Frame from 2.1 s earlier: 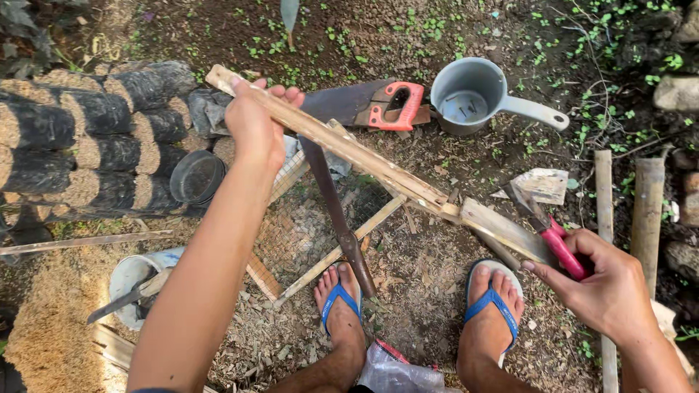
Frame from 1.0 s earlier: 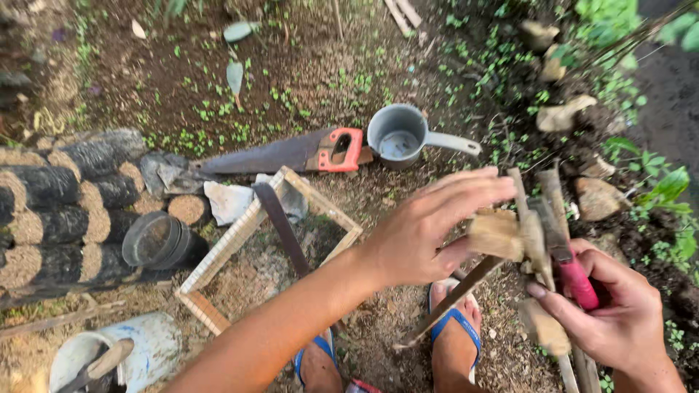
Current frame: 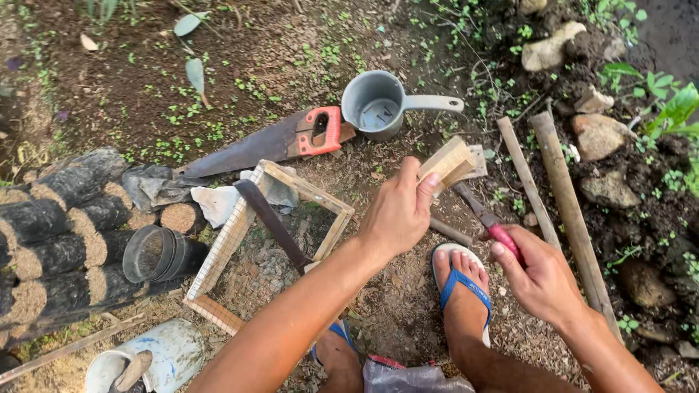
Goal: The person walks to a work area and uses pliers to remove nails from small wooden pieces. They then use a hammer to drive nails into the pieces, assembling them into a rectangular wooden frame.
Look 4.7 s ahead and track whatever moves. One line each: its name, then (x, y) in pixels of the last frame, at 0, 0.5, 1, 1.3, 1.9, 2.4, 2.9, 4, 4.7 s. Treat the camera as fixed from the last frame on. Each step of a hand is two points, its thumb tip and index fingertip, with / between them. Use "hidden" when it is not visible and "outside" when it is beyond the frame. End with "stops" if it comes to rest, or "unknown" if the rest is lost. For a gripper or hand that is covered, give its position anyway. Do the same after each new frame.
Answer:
red-handled pliers: (489, 222) (507, 235) (515, 233) (506, 227) stops
hammer: (451, 233) (451, 233) (451, 233) (451, 233) (524, 230) (629, 227) outside outside outside
narrow wooden slat with angled end block: (442, 169) (464, 176) (471, 183) (440, 253) (526, 182) (548, 222) hidden hidden hidden
flat wooden slat: (435, 225) (380, 239) (332, 251) (406, 215) (457, 200) (456, 186) (502, 126) (568, 146) (569, 193)
small wooden block: (312, 266) (313, 268) (296, 267) (315, 255) (354, 218) (392, 183) (395, 88) (493, 110) (491, 201)
left hand: (432, 174)/(417, 178) (438, 181)/(428, 185) (449, 182)/(436, 187) (455, 180)/(443, 194) (460, 180)/(451, 183) (500, 231)/(479, 218) (633, 266)/(588, 234) (686, 285)/(648, 256) outside/(677, 249)
right hand: (500, 248)/(496, 239) (511, 253)/(510, 248) (518, 254)/(524, 258) (508, 245)/(519, 244) (433, 234)/(446, 218) (618, 270)/(614, 259) outside outside outside

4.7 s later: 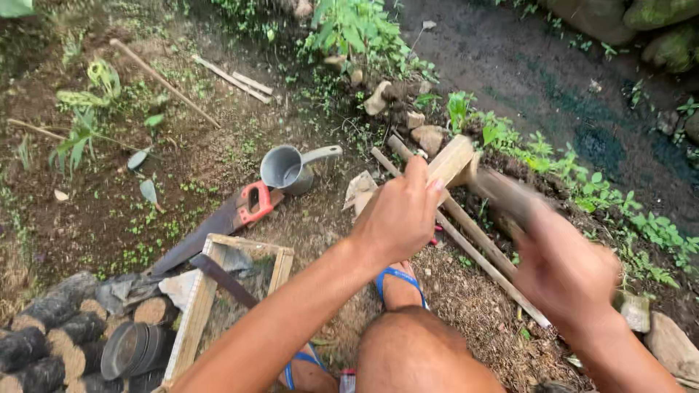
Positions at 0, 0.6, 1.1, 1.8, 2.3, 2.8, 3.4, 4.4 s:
hammer: (508, 199) (516, 227) (493, 281) (454, 261) (462, 273) (472, 278) (362, 190) (356, 182)
narrow wooden slat with angled end block: (448, 166) (382, 176) (332, 230) (302, 238) stops
flat wooden slat: (415, 180) (452, 200) (452, 200) (431, 208) (359, 253) (358, 257) (356, 271) (356, 263)
small wooden block: (365, 202) (389, 248) (389, 248) (374, 265) (351, 350) (363, 357) (358, 374) (361, 367)
left hand: (434, 181)/(419, 176) (377, 192)/(376, 186) (325, 204)/(334, 208) (317, 229)/(306, 225) (364, 238)/(369, 254) (359, 242)/(370, 258) (355, 247)/(365, 267) (355, 241)/(364, 265)
right hand: (529, 225)/(525, 194) (534, 251)/(533, 252) (492, 238)/(491, 240) (439, 200)/(443, 202) (470, 275)/(472, 257) (490, 288)/(492, 281) (383, 200)/(384, 194) (379, 191)/(377, 185)

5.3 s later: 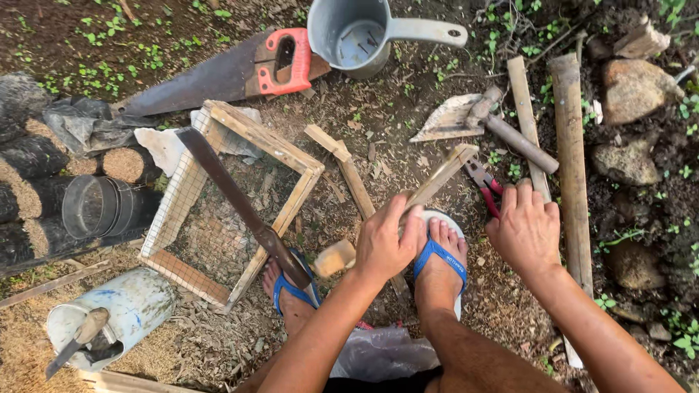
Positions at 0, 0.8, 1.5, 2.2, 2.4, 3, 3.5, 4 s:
red-handled pliers: (486, 186) (486, 218) (495, 216) (596, 250) (585, 208) (435, 118) (426, 87) (478, 142)
flat wooden slat: (421, 196) (401, 185) (405, 193) (418, 218) (387, 205) outside (146, 118) (296, 145)
small wooden block: (334, 259) (336, 258) (336, 262) (260, 263) (191, 278) (79, 324) (303, 231) (436, 189)
left hand: (417, 210)/(411, 199) (414, 174)/(413, 176) (420, 183)/(417, 180) (501, 223)/(455, 201) (467, 213)/(413, 192) outside (41, 119)/(137, 93) (162, 152)/(197, 124)
right hand: (498, 220)/(510, 197) (495, 237)/(484, 227) (508, 236)/(498, 218) (582, 263)/(574, 236) (568, 244)/(565, 214) (445, 152)/(452, 150) (428, 94)/(416, 107) (446, 200)/(470, 191)

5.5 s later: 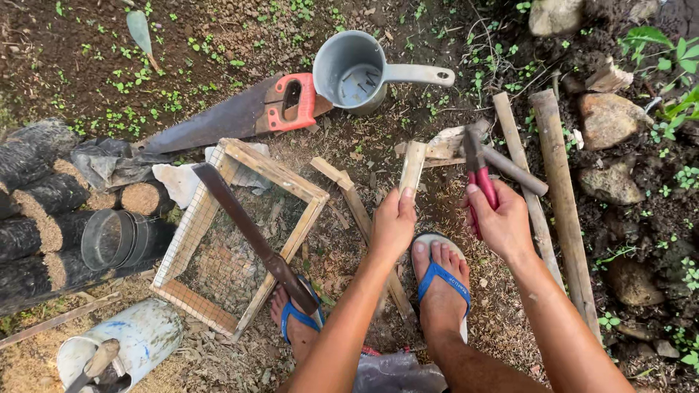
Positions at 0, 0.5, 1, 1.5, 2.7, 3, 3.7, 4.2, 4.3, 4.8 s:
red-handled pliers: (478, 177) (607, 251) (593, 268) (564, 268) (458, 347) (431, 292) (394, 267) (467, 112) (469, 148) (403, 98)
flat wooden slat: (408, 180) (406, 225) (354, 241) (349, 200) (109, 334) outside outside outside outside (144, 373)
small wooden block: (415, 151) (492, 189) (510, 237) (481, 223) outside outside outside outside outside (68, 346)
left hand: (408, 192)/(408, 206) (436, 223)/(417, 220) (440, 260)/(384, 241) (428, 222)/(394, 207) outside outside outside outside outside outside/(64, 314)
right hand: (475, 189)/(469, 197) (615, 276)/(593, 256) (624, 299)/(616, 284) (591, 292)/(582, 273) (484, 352)/(481, 345) (418, 242)/(413, 230) (428, 229)/(429, 209) (499, 150)/(490, 134) (503, 176)/(503, 178) (411, 104)/(409, 117)

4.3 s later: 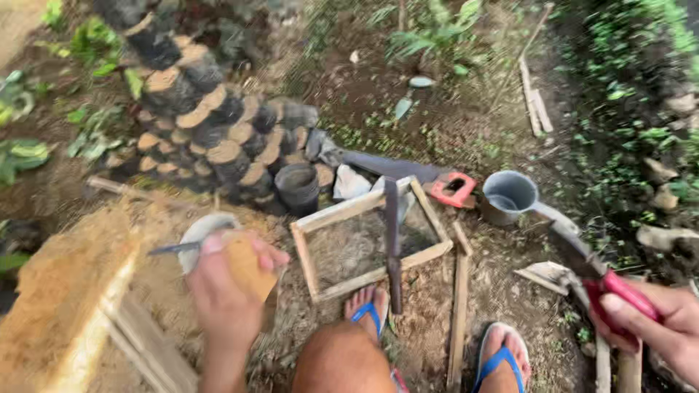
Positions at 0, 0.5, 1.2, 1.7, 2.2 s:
red-handled pliers: (598, 278) (551, 235) (531, 261) (555, 265) (526, 309)
flat wooden slat: (270, 306) (453, 233) (507, 281) (553, 320) (535, 320)
small wooden block: (249, 265) (415, 201) (490, 216) (508, 244) (476, 276)
left hand: (212, 238)/(261, 245) (393, 163)/(427, 189) (473, 185)/(501, 200) (508, 258)/(488, 241) (472, 292)/(462, 283)
right hand: (618, 306)/(614, 311) (557, 240)/(546, 248) (508, 281)/(521, 284) (538, 286)/(549, 288) (522, 317)/(517, 324)

